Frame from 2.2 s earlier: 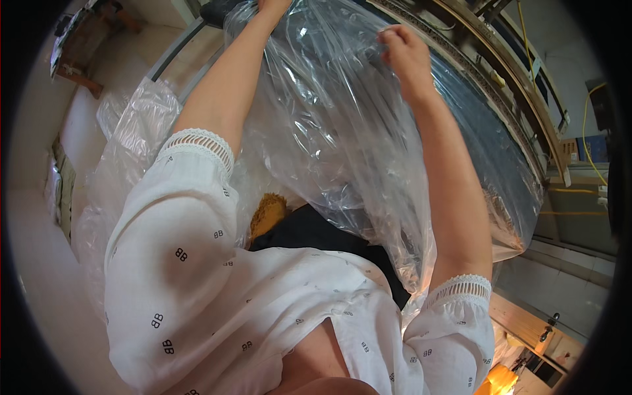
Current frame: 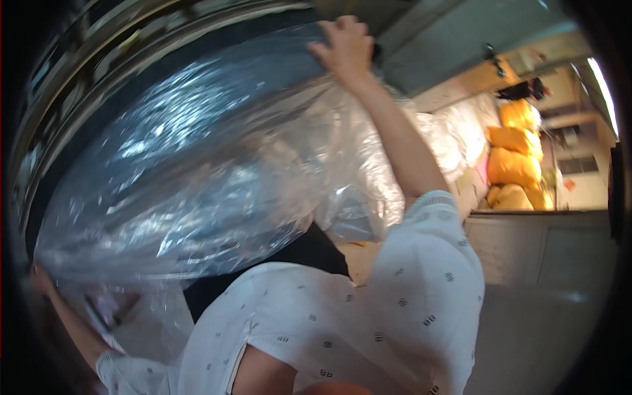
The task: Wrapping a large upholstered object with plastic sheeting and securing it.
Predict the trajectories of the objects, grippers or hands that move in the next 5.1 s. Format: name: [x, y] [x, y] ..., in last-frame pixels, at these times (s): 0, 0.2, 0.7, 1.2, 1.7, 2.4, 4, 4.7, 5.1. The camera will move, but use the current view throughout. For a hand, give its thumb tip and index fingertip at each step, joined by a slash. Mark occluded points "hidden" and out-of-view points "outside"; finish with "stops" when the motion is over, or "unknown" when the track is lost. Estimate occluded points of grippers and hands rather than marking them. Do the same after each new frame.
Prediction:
large clear plastic sheet: [217, 168] [204, 173] [191, 181] [195, 194] [170, 173] [171, 151] [266, 169] [229, 171] [184, 184]
right hand: [317, 48]/[330, 26] [318, 45]/[321, 45] [299, 34]/[306, 37] [283, 34]/[286, 31] [303, 3]/[304, 4] outside [417, 185]/[421, 181] [314, 37]/[317, 28] [326, 25]/[339, 24]

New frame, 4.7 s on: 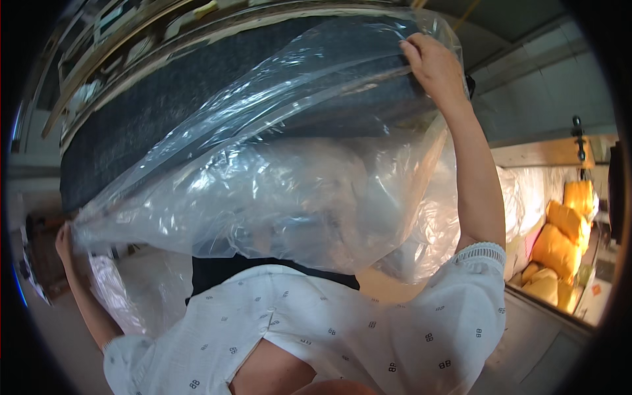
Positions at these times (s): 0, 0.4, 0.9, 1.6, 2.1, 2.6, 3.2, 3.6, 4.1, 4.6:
large clear plastic sheet: [281, 163] [230, 162] [220, 141] [170, 153] [202, 145] [270, 151] [238, 194] [240, 193] [237, 154] [235, 158]
left hand: [70, 222]/[70, 220] [76, 162]/[80, 163] [82, 133]/[83, 134] [83, 132]/[83, 133] [80, 132]/[79, 133] [72, 168]/[70, 168] [69, 165]/[68, 165] [69, 165]/[67, 166] [71, 169]/[69, 168] [58, 190]/[57, 186]
right hand: [404, 51]/[410, 41] [420, 40]/[434, 43] [295, 3]/outside [209, 75]/[197, 76] unknown

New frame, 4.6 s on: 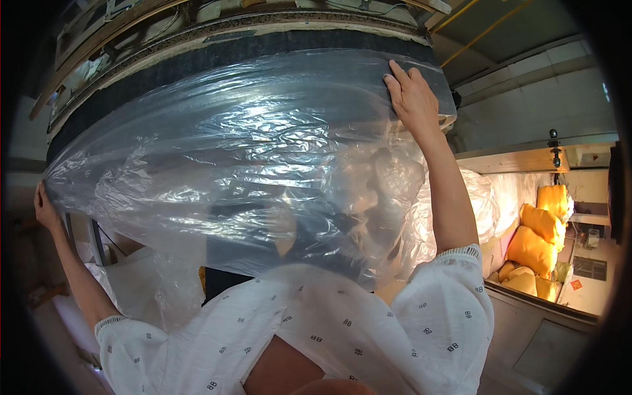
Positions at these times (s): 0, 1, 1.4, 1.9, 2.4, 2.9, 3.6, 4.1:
large clear plastic sheet: [262, 158] [246, 155] [244, 137] [249, 128] [239, 133] [243, 172] [303, 192] [348, 192]
left hand: [42, 184]/[40, 181] [46, 151]/[48, 150] [58, 114]/[58, 116] [57, 116]/[59, 120] [37, 137]/[38, 135] [24, 240]/[24, 235] [213, 85]/[218, 66] [394, 101]/[399, 91]
right hand: [391, 78]/[395, 67] [408, 27]/[410, 28] [401, 23]/[404, 27] [412, 24]/[424, 31] [384, 32]/[388, 34] [375, 60]/[381, 60] [383, 115]/[387, 92] [399, 130]/[397, 100]

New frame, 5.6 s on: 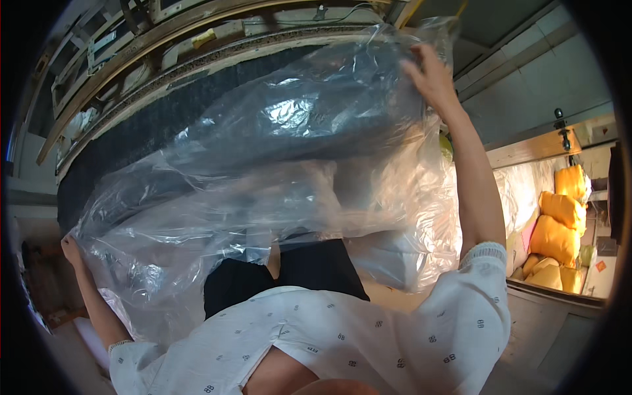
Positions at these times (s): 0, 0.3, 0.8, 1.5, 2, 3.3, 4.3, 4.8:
large clear plastic sheet: [276, 163] [270, 169] [195, 187] [199, 179] [164, 214] [247, 178] [245, 201] [243, 211]
left hand: [68, 231]/[68, 232] [59, 217]/[57, 219] [60, 195]/[61, 194] [64, 171]/[66, 169] [67, 168]/[68, 166] [59, 215]/[56, 216] [45, 252]/[46, 245] [55, 287]/[55, 283]
right hand: [416, 56]/[426, 48] [398, 63]/[405, 50] [409, 54]/[416, 44] [81, 187]/[89, 175] [437, 183]/[386, 132] [387, 57]/[405, 43] [377, 93]/[379, 92] [363, 92]/[369, 88]

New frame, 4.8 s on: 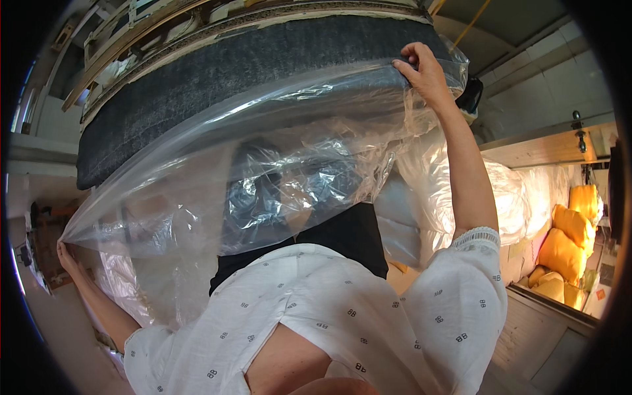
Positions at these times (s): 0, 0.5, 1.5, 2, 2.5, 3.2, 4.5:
large clear plastic sheet: [272, 163] [225, 131] [215, 118] [215, 118] [279, 132] [273, 148] [257, 146]
left hand: [60, 240]/[60, 237] [65, 162]/[69, 166] [85, 117]/[83, 123] [84, 121]/[85, 123] [145, 63]/[148, 61] [171, 126]/[169, 130] [163, 73]/[158, 76]
right hand: [398, 62]/[403, 60] outside [431, 8]/[443, 17] [449, 7]/[444, 11] [431, 56]/[433, 58] [362, 107]/[363, 68] [411, 113]/[410, 130]

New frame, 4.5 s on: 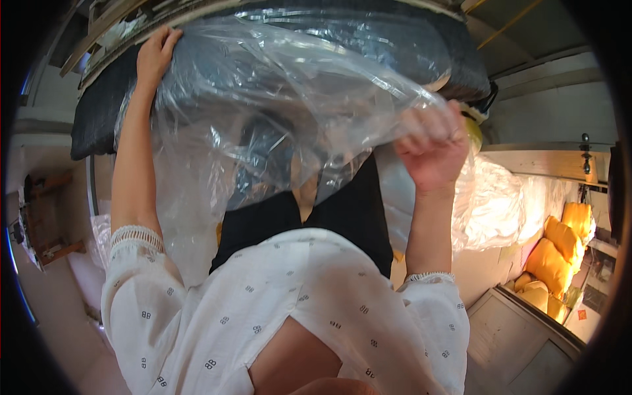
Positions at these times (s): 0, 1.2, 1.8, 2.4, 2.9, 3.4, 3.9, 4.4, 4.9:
large clear plastic sheet: [281, 118] [298, 100] [299, 124] [281, 97] [283, 83] [275, 76] [279, 72] [262, 81] [269, 111]
left hand: [178, 33]/[171, 37] [155, 42]/[154, 41] [122, 121]/[127, 117] [86, 114]/[91, 106] [133, 49]/[139, 48] [152, 19]/[149, 24] [140, 26]/[141, 34] [122, 52]/[126, 54] [327, 189]/[334, 155]
right hand: [454, 111]/[452, 127] [411, 70]/[427, 54] [430, 48]/[432, 43] [450, 15]/[447, 13] outside outside outside/[436, 0] [395, 16]/[404, 18] [420, 32]/[430, 31]

